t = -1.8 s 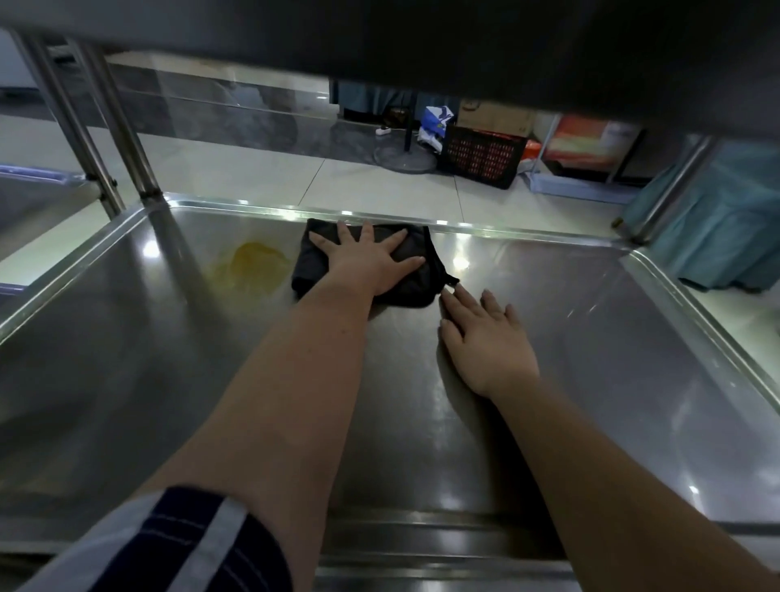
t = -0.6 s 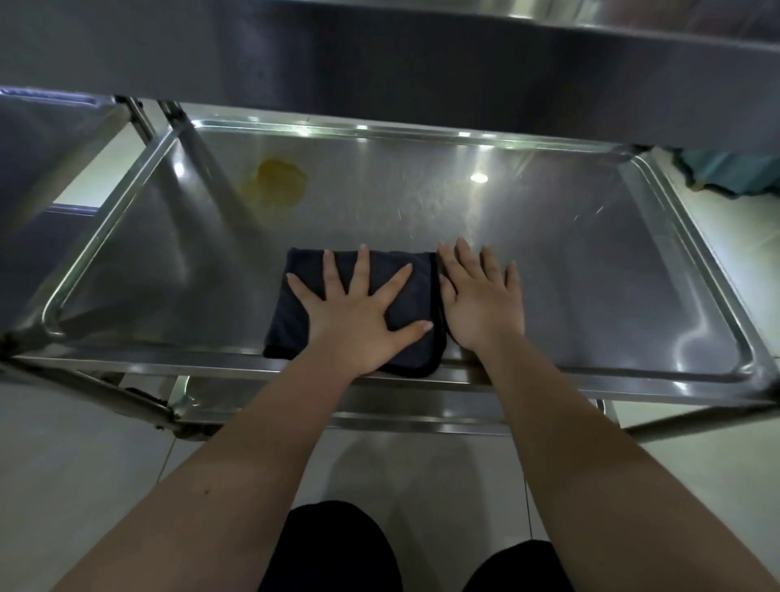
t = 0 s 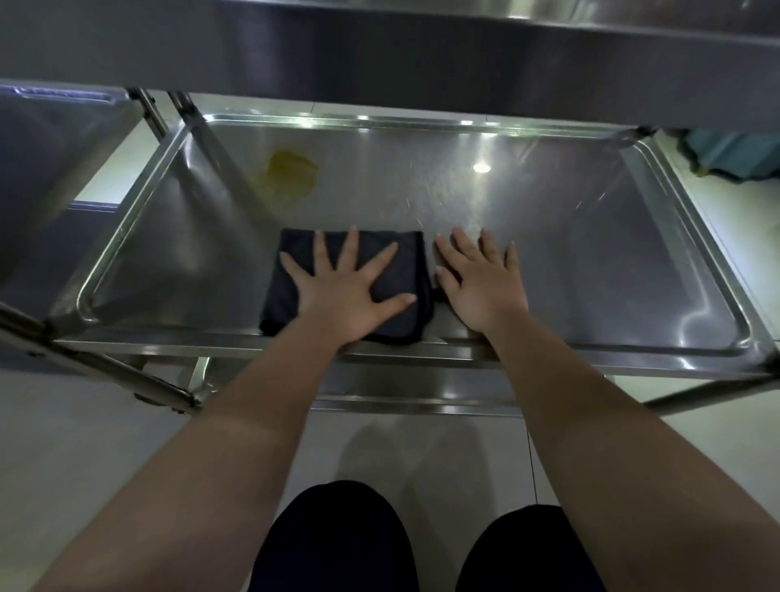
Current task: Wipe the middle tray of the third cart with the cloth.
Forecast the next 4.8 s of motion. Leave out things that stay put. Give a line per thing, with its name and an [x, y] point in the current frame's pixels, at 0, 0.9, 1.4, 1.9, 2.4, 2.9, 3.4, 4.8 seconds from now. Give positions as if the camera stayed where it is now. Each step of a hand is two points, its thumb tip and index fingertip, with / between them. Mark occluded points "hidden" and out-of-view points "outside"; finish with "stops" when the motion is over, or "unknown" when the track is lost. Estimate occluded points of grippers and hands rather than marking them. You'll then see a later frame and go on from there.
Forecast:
dark folded cleaning cloth: [349, 284] [250, 262] [283, 157] [228, 284] [299, 158] [232, 272] [176, 288] [150, 283]
left hand: [411, 296]/[389, 242] [301, 260]/[282, 209] [329, 159]/[310, 125] [275, 297]/[268, 233] [343, 159]/[323, 125] [274, 289]/[268, 229] [220, 303]/[209, 241] [209, 281]/[200, 232]
right hand: [440, 265]/[442, 232] [346, 209]/[351, 184] [346, 208]/[351, 179] [349, 208]/[350, 181] [349, 208]/[355, 179] [349, 210]/[355, 184] [286, 216]/[293, 196] [280, 227]/[293, 197]

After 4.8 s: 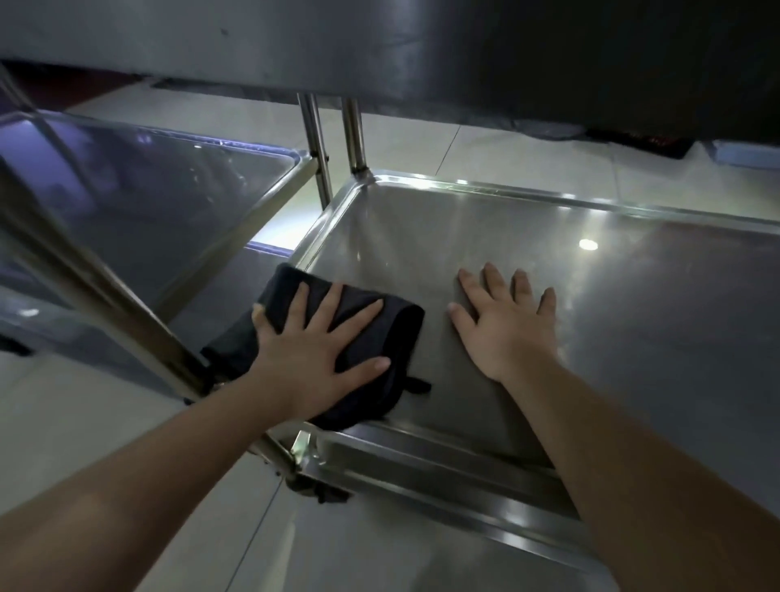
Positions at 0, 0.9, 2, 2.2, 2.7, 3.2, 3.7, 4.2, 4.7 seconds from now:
dark folded cleaning cloth: [319, 348] [406, 223] [458, 219] [381, 212] [345, 305] [397, 383] [681, 441] [771, 460] outside
left hand: [383, 358]/[376, 297] [480, 216]/[449, 192] [516, 220]/[492, 192] [438, 209]/[408, 184] [401, 315]/[382, 266] [491, 403]/[450, 326] outside/[755, 396] [613, 364]/[610, 320] [644, 383]/[625, 332]
right hand: [453, 302]/[466, 269] [516, 325]/[524, 279] [516, 324]/[523, 277] [516, 323]/[525, 276] [515, 321]/[522, 281] [663, 341]/[651, 302] outside [677, 430]/[689, 368] outside

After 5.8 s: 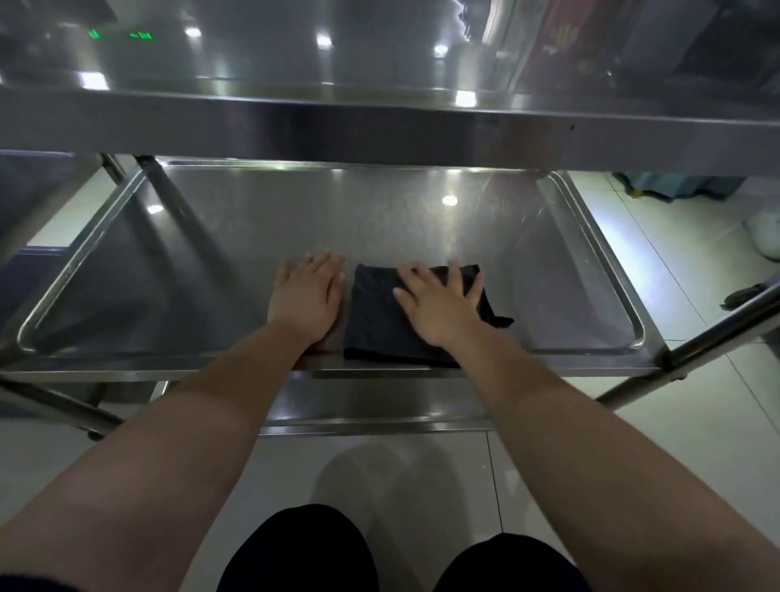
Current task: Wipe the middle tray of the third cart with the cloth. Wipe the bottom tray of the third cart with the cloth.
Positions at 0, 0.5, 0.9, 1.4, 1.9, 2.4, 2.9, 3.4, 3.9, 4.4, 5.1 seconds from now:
dark folded cleaning cloth: [417, 314] [418, 320] [486, 366] [469, 448] [460, 396] [457, 389] [441, 329] [447, 354] [468, 325] [447, 331] [470, 367]
left hand: [336, 273]/[338, 254] [399, 277]/[395, 267] [459, 346]/[445, 328] [447, 430]/[453, 424] [444, 365]/[446, 352] [397, 367]/[393, 344] [393, 366]/[387, 342] [393, 366]/[387, 341] [396, 367]/[389, 342] [393, 367]/[380, 341] [385, 370]/[378, 345]
right hand: [397, 286]/[400, 260] [443, 285]/[446, 273] [536, 346]/[527, 335] [500, 444]/[498, 433] [475, 376]/[477, 358] [429, 398]/[436, 365] [416, 342]/[423, 318] [415, 355]/[422, 327] [443, 326]/[453, 303] [425, 339]/[428, 313] [455, 374]/[458, 345]

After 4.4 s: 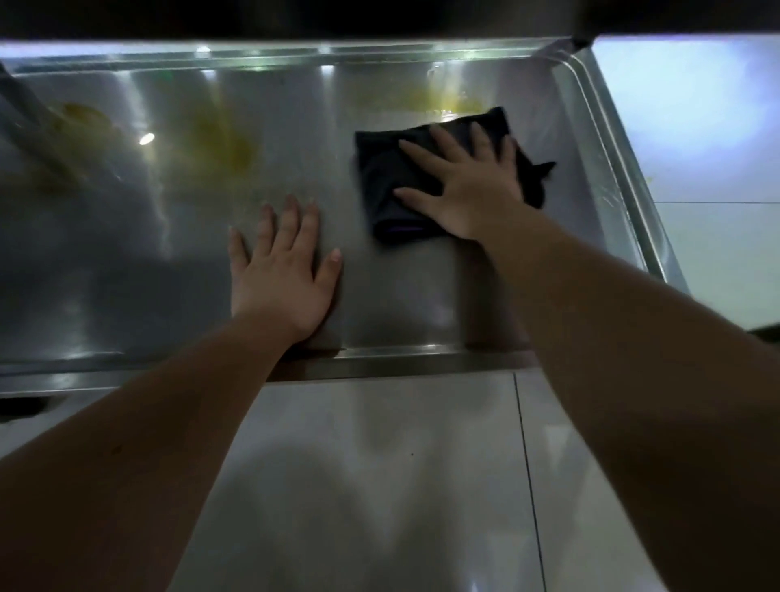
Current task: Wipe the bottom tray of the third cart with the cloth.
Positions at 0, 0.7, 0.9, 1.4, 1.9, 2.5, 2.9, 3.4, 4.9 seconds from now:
dark folded cleaning cloth: [446, 175] [494, 242] [584, 237] [486, 266] [421, 301] [490, 304] [344, 309] [200, 323] [185, 334]
left hand: [330, 246]/[305, 197] [316, 254]/[299, 205] [319, 255]/[301, 208] [312, 255]/[299, 208] [312, 255]/[300, 210] [299, 245]/[293, 209] [303, 275]/[321, 217] [274, 324]/[256, 250] [256, 326]/[243, 253]
right hand: [400, 189]/[409, 139] [461, 257]/[469, 197] [527, 255]/[542, 200] [439, 285]/[453, 221] [366, 336]/[376, 264] [414, 332]/[431, 261] [385, 258]/[402, 210] [393, 296]/[415, 248] [348, 249]/[360, 205]

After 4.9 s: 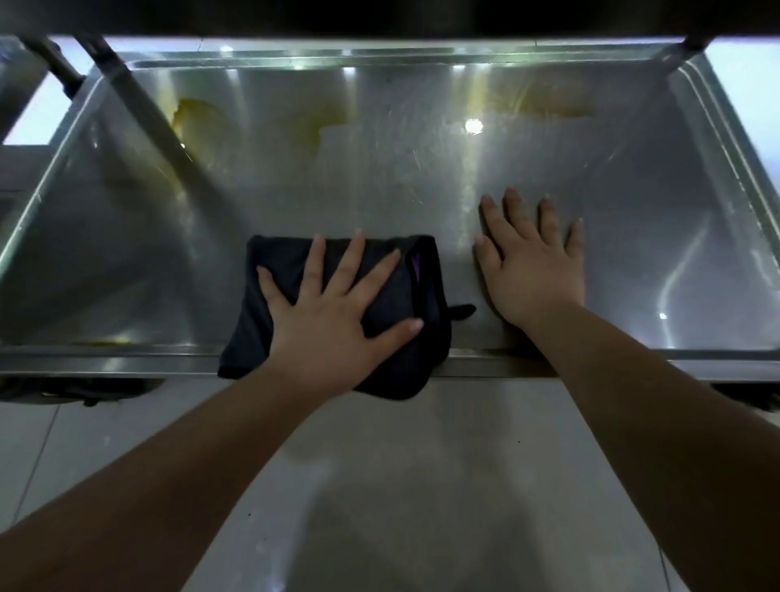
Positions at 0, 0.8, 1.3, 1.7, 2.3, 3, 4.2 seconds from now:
dark folded cleaning cloth: [339, 314] [451, 178] [331, 181] [292, 237] [364, 295] [305, 307] [256, 171]
left hand: [412, 306]/[388, 237] [526, 187]/[496, 137] [411, 176]/[377, 133] [366, 243]/[341, 185] [443, 315]/[416, 237] [384, 319]/[355, 245] [323, 170]/[293, 123]
right hand: [483, 235]/[490, 192] [514, 268]/[521, 218] [509, 270]/[515, 223] [509, 268]/[516, 222] [512, 270]/[518, 223] [510, 272]/[514, 225] [345, 260]/[354, 213]

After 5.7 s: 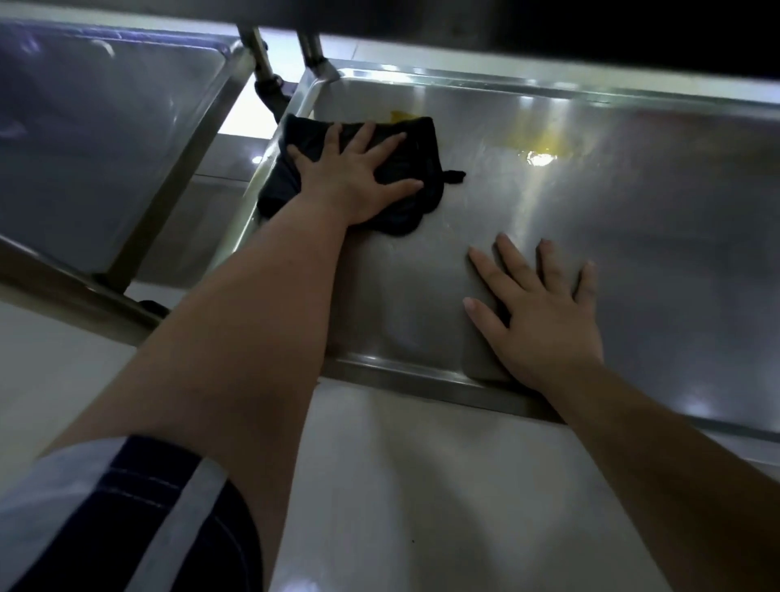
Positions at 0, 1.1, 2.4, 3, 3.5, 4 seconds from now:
dark folded cleaning cloth: [353, 173] [365, 202] [340, 185] [280, 276] [466, 333] [570, 342]
left hand: [420, 185]/[401, 137] [455, 206]/[420, 156] [400, 199]/[372, 153] [357, 290]/[326, 224] [562, 376]/[525, 284] [678, 379]/[615, 289]
right hand: [473, 295]/[481, 242] [552, 302]/[563, 251] [547, 300]/[559, 251] [543, 300]/[558, 253] [597, 289]/[595, 246] [774, 338]/[770, 291]

